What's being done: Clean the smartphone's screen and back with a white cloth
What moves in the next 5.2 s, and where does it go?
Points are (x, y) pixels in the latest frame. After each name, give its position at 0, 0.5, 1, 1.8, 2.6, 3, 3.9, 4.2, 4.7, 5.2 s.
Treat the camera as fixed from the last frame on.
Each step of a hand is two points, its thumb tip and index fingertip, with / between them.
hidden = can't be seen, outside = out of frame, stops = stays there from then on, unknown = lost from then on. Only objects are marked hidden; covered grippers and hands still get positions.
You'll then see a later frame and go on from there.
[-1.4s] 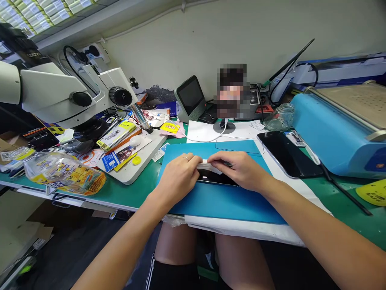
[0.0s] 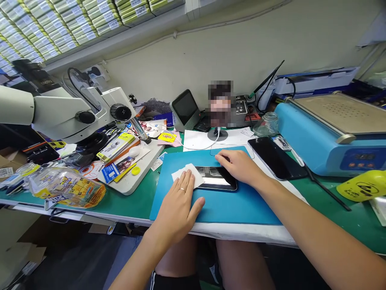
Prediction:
white cleaning cloth: (188, 176) (193, 171) (208, 170) (220, 175) (190, 170) (187, 178) (189, 174) (208, 171) (218, 172) (208, 177)
left hand: (203, 197)/(195, 174) (211, 193)/(200, 171) (234, 194)/(217, 169) (249, 202)/(230, 174) (208, 187)/(198, 168) (204, 199)/(194, 176) (207, 195)/(194, 173) (234, 196)/(215, 170) (245, 201)/(225, 173) (227, 204)/(215, 176)

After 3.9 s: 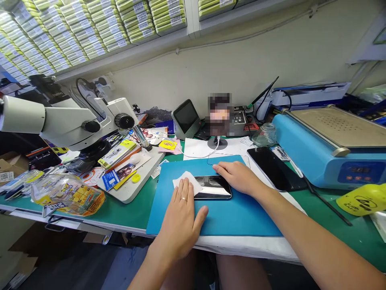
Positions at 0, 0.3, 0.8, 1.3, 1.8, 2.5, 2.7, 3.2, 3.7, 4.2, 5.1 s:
white cleaning cloth: (188, 183) (207, 180) (217, 182) (207, 186) (187, 183) (210, 176) (210, 188) (211, 177) (210, 175) (215, 174) hidden
left hand: (206, 205)/(193, 182) (233, 206)/(214, 179) (243, 212)/(224, 182) (226, 215)/(214, 185) (204, 207)/(194, 183) (237, 205)/(221, 176) (240, 225)/(220, 189) (244, 204)/(223, 176) (246, 199)/(224, 173) (250, 198)/(230, 172) unknown

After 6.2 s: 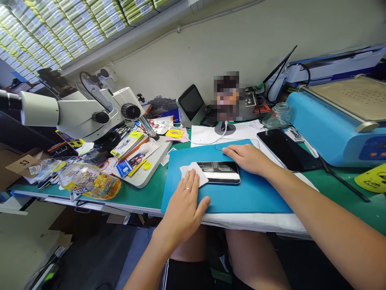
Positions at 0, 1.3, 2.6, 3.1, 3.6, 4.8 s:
white cleaning cloth: (194, 173) (202, 181) (198, 175) (198, 170) (203, 165) (198, 166)
left hand: (209, 196)/(200, 173) (222, 207)/(209, 180) (217, 201)/(203, 176) (220, 190)/(204, 168) (228, 182)/(212, 163) (223, 188)/(205, 164)

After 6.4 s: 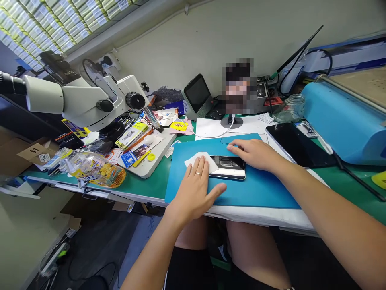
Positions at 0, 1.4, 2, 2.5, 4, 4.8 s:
white cleaning cloth: (201, 163) (231, 159) (199, 166) (198, 157) (197, 166) (196, 168)
left hand: (226, 185)/(209, 161) (276, 188)/(246, 156) (220, 188)/(204, 164) (222, 174)/(205, 155) (220, 189)/(205, 164) (221, 196)/(204, 168)

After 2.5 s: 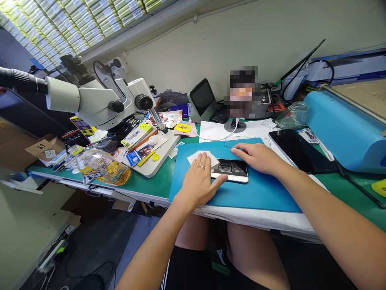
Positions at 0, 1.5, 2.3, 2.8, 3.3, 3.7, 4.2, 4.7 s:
white cleaning cloth: (203, 159) (201, 167) (201, 170) (203, 163) (203, 164) (203, 159) (224, 159) (225, 159)
smartphone with silver edge: (225, 170) (225, 170) (225, 170) (226, 169) (228, 167) (224, 165) (213, 166) (212, 166)
left hand: (226, 176)/(209, 157) (224, 191)/(209, 166) (224, 198)/(209, 170) (230, 185)/(211, 161) (228, 185)/(211, 162) (223, 174)/(211, 156) (254, 181)/(234, 157) (256, 182)/(239, 158)
right hand: (233, 150)/(231, 153) (234, 150)/(232, 153) (234, 150)/(232, 153) (232, 175)/(228, 158) (237, 180)/(228, 159) (234, 175)/(229, 159) (230, 174)/(227, 160) (231, 171)/(226, 150)

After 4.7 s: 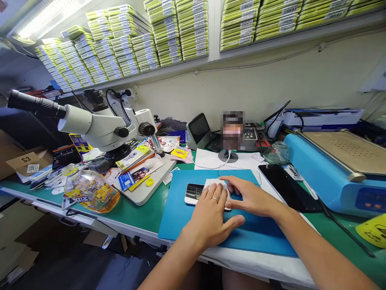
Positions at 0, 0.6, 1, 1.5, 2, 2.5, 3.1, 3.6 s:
white cleaning cloth: (217, 190) (222, 201) (194, 197) (190, 188) (188, 196) (186, 198) (191, 187) (213, 186)
left hand: (246, 217)/(230, 190) (248, 240)/(233, 202) (208, 225)/(202, 197) (205, 209)/(195, 187) (203, 219)/(193, 193) (200, 224)/(192, 196) (215, 207)/(200, 185) (253, 214)/(228, 186)
right hand: (222, 203)/(218, 180) (223, 188)/(219, 180) (221, 198)/(220, 188) (220, 196)/(220, 187) (220, 195)/(220, 188) (221, 195)/(220, 189) (220, 192)/(219, 186) (222, 186)/(219, 181)

